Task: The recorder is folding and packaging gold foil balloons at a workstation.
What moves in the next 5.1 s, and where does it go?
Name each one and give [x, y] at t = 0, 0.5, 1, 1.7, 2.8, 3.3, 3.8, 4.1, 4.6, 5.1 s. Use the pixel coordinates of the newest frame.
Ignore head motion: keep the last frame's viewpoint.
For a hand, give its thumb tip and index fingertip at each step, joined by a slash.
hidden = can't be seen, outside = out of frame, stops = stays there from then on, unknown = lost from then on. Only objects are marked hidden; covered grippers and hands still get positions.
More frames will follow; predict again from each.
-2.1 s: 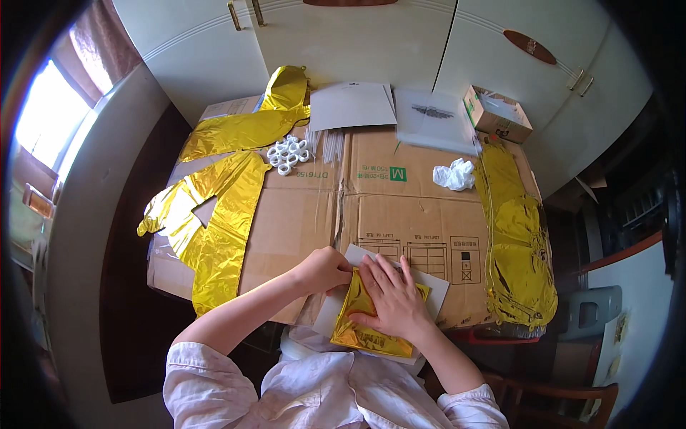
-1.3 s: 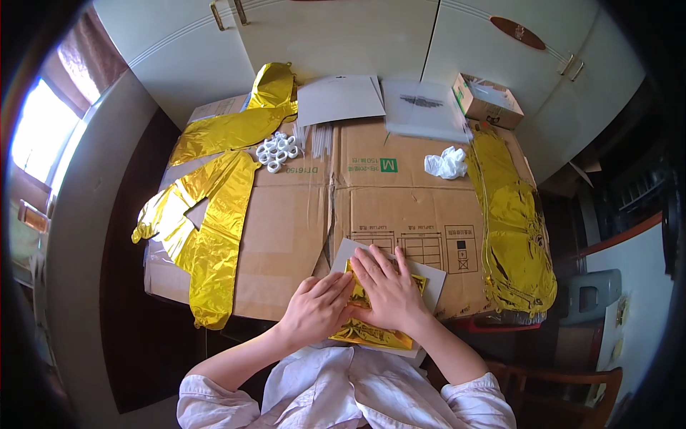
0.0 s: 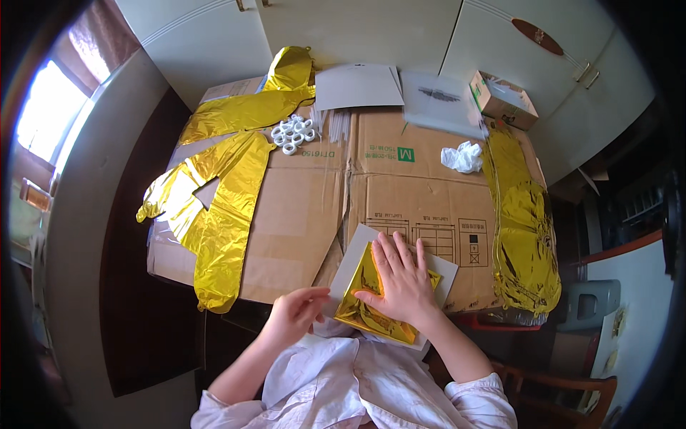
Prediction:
left hand: [322, 301]/[329, 297] [339, 296]/[347, 303] [346, 298]/[348, 302] [347, 299]/[343, 304] [344, 301]/[351, 305] [346, 301]/[344, 307] [349, 305]/[349, 304] [350, 305]/[346, 305] [341, 309]/[349, 312] [355, 296]/[351, 309]

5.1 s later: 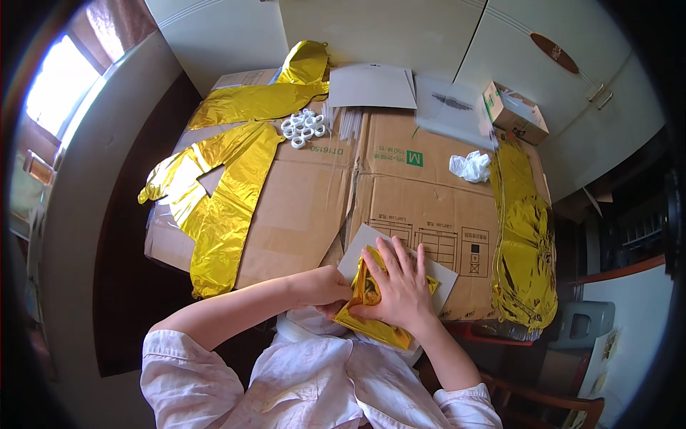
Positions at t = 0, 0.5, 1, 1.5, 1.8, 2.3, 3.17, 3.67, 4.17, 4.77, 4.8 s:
left hand: [353, 296]/[348, 309] [355, 302]/[342, 301] [341, 296]/[338, 282] [326, 318]/[337, 306] [326, 322]/[333, 300] [318, 317]/[338, 299] [323, 324]/[342, 298] [319, 324]/[343, 299] [319, 325]/[340, 297] [322, 320]/[340, 298] [322, 319]/[340, 298]
right hand: [352, 310]/[366, 250] [350, 308]/[365, 249] [351, 304]/[367, 248] [351, 302]/[372, 245] [352, 302]/[373, 246] [356, 293]/[368, 251] [354, 302]/[364, 253] [354, 305]/[362, 253] unknown

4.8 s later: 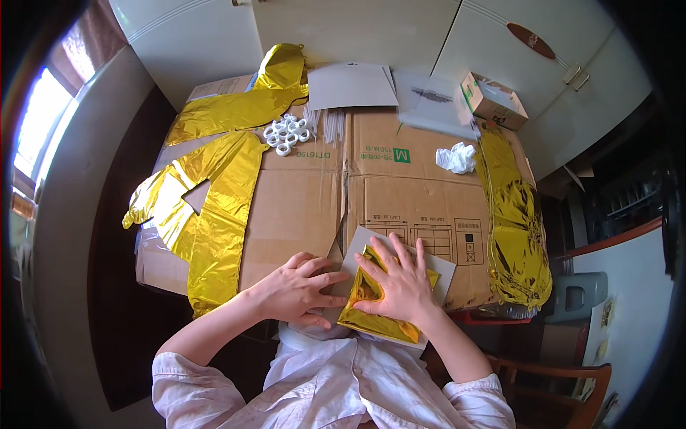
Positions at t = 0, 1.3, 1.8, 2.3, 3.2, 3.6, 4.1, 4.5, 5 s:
left hand: [329, 325]/[344, 302] [331, 303]/[345, 283] [341, 274]/[356, 257] [351, 253]/[367, 239] [358, 258]/[355, 254] [358, 258]/[354, 252] [359, 260]/[357, 258] [360, 257]/[353, 262] [364, 262]/[352, 275]
right hand: [358, 306]/[357, 256] [356, 310]/[376, 242] unknown

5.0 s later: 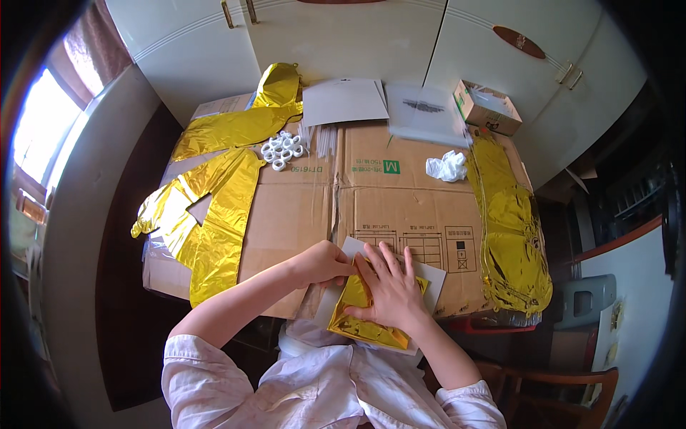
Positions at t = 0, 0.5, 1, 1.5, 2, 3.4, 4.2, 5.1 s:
folded gold foil balloon: [375, 305] [375, 303] [375, 303] [376, 303] [376, 303] [385, 313] [388, 325] [387, 326]
grey backing card: [377, 300] [377, 300] [377, 300] [377, 300] [377, 300] [386, 309] [389, 321] [388, 323]
left hand: [355, 271]/[343, 283] [342, 284]/[347, 271] [325, 280]/[346, 268] [321, 283]/[343, 281] [340, 291]/[350, 272] [377, 342]/[378, 325] [379, 351]/[382, 336] [379, 353]/[383, 339]

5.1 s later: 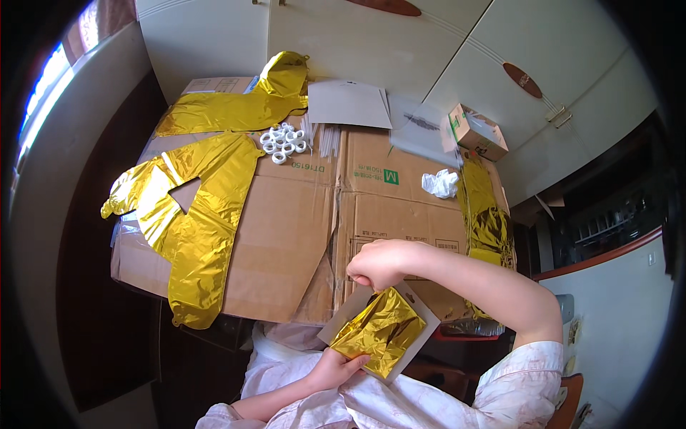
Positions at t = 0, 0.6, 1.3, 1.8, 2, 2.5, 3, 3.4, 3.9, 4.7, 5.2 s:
folded gold foil balloon: [378, 331] [379, 331] [380, 334] [377, 323] [375, 321] [368, 323] [368, 323] [368, 323] [368, 322] [355, 310] [327, 304]
grey backing card: [379, 328] [380, 328] [382, 330] [379, 322] [378, 320] [371, 320] [372, 318] [371, 318] [370, 317] [360, 306] [333, 299]
left hand: [368, 357]/[370, 343] [369, 358]/[370, 344] [369, 358]/[372, 345] [363, 343]/[367, 336] [358, 337]/[366, 336] [347, 330]/[358, 326] [347, 327]/[358, 323] [347, 327]/[358, 324] [334, 322]/[352, 319] [342, 334]/[345, 318] [318, 317]/[318, 302]
right hand: [380, 286]/[373, 281] [379, 293]/[374, 292] [361, 296]/[369, 291] [366, 277]/[364, 274] [365, 267]/[365, 264] [361, 267]/[355, 256] [351, 273]/[357, 269] [343, 272]/[354, 268] [354, 265]/[346, 247] [420, 170]/[422, 147] [413, 158]/[412, 156]

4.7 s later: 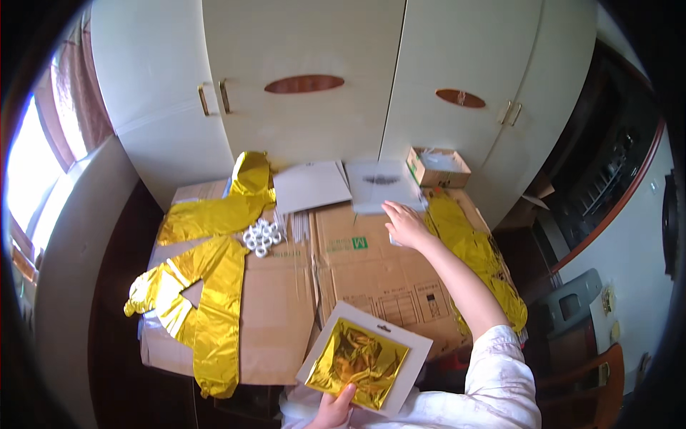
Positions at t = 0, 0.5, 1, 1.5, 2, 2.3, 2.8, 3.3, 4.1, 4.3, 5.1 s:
folded gold foil balloon: [358, 364] [332, 364] [329, 360] [300, 361] [321, 359] [339, 362] [336, 363] [333, 364] [336, 369] [338, 364] [339, 355]
grey backing card: [362, 359] [338, 358] [334, 356] [306, 356] [327, 354] [342, 358] [341, 357] [338, 359] [340, 364] [341, 361] [343, 350]
clear plastic bag with printed text: [384, 188] [382, 188] [388, 184] [387, 289] [382, 296] [369, 304] [358, 309] [351, 322] [341, 348] stops
left hand: [351, 386]/[352, 372] [326, 376]/[326, 364] [330, 381]/[323, 369] [301, 382]/[299, 369] [321, 379]/[319, 368] [337, 381]/[342, 374] [336, 381]/[340, 374] [335, 383]/[339, 376] [335, 389]/[343, 385] [336, 385]/[344, 380] [345, 389]/[351, 387]
right hand: [387, 226]/[384, 204] [382, 215]/[381, 213] [394, 186]/[396, 187] [364, 307]/[366, 291] [362, 312]/[361, 309] [351, 320]/[355, 319] [350, 342]/[352, 341] [368, 344]/[369, 344] [363, 379]/[360, 373] stops

